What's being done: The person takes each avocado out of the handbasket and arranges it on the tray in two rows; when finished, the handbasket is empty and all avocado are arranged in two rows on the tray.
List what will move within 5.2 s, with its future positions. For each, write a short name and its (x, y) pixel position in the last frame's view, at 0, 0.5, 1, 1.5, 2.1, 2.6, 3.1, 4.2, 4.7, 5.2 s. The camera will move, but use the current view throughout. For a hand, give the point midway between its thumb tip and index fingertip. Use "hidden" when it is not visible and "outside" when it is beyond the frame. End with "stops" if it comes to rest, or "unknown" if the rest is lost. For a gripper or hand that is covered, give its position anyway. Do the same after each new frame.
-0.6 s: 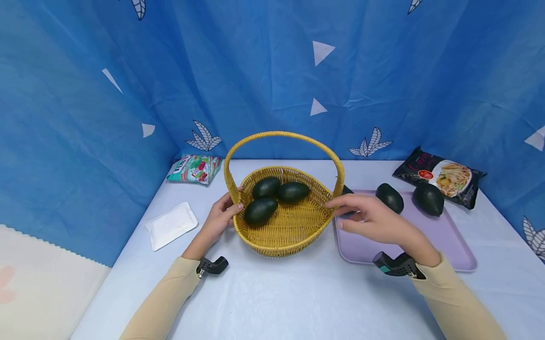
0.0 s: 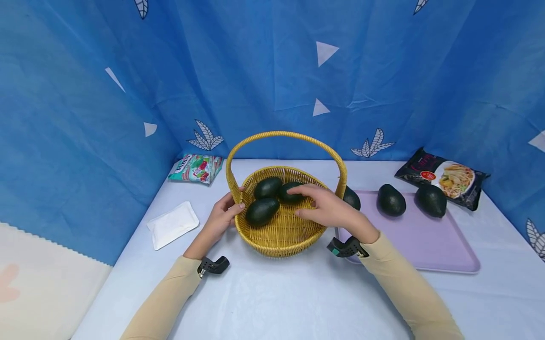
dark green avocado: (293, 193) (294, 193) (295, 195) (297, 199) (295, 206) (295, 209) (295, 210) (295, 216) (317, 224) (346, 235)
right hand: (291, 204) (288, 197) (288, 202) (290, 203) (287, 207) (287, 210) (286, 210) (291, 210) (316, 220) (346, 232)

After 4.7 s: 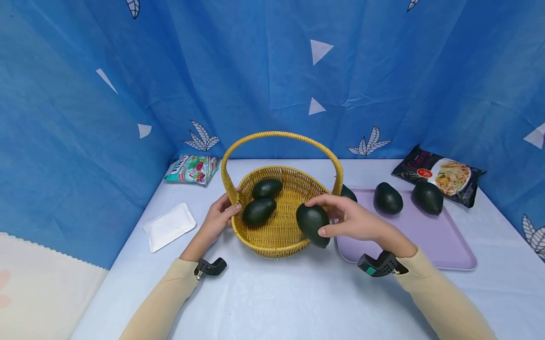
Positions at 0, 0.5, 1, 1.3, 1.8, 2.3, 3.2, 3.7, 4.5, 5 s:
dark green avocado: (313, 224) (344, 237) (352, 240) (350, 239) (350, 238) (349, 239) (347, 232) stops
right hand: (313, 220) (343, 231) (347, 233) (345, 234) (344, 227) (346, 226) (353, 218) (321, 223) (265, 209) (255, 207)

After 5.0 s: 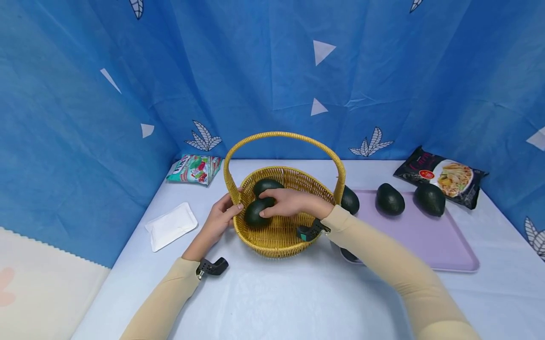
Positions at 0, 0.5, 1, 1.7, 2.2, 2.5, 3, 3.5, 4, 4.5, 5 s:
dark green avocado: (259, 213) (257, 218) (257, 222) (256, 226) (257, 227) (257, 226) (274, 219) (298, 219) (337, 230) (389, 236) (405, 239)
right hand: (257, 207) (246, 213) (248, 222) (248, 227) (248, 228) (249, 228) (264, 221) (290, 218) (330, 229) (387, 232) (404, 232)

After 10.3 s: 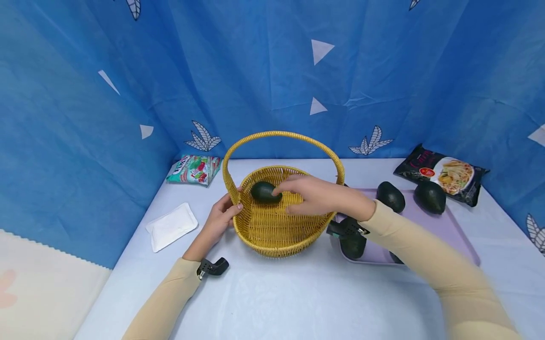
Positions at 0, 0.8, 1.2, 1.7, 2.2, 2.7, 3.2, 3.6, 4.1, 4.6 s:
dark green avocado: (266, 193) (265, 192) (265, 193) (267, 197) (267, 199) (271, 201) (279, 204) (295, 204) (318, 215) (340, 222)
right hand: (278, 204) (256, 189) (252, 192) (254, 196) (253, 199) (257, 201) (266, 204) (282, 204) (306, 216) (330, 222)

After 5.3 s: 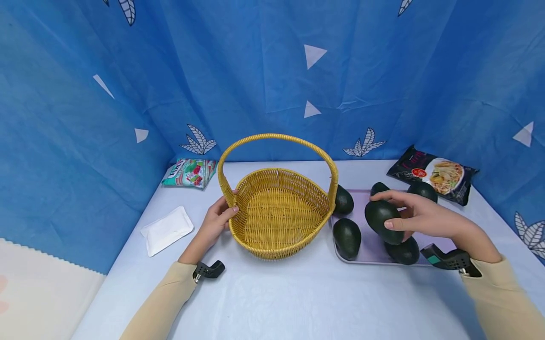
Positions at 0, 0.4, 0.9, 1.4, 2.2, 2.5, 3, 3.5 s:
dark green avocado: (385, 221) (412, 219) (430, 224) (444, 235) (446, 237) (446, 238) (452, 241) (454, 244)
right hand: (381, 213) (409, 207) (426, 212) (436, 226) (443, 224) (440, 225) (447, 228) (449, 228)

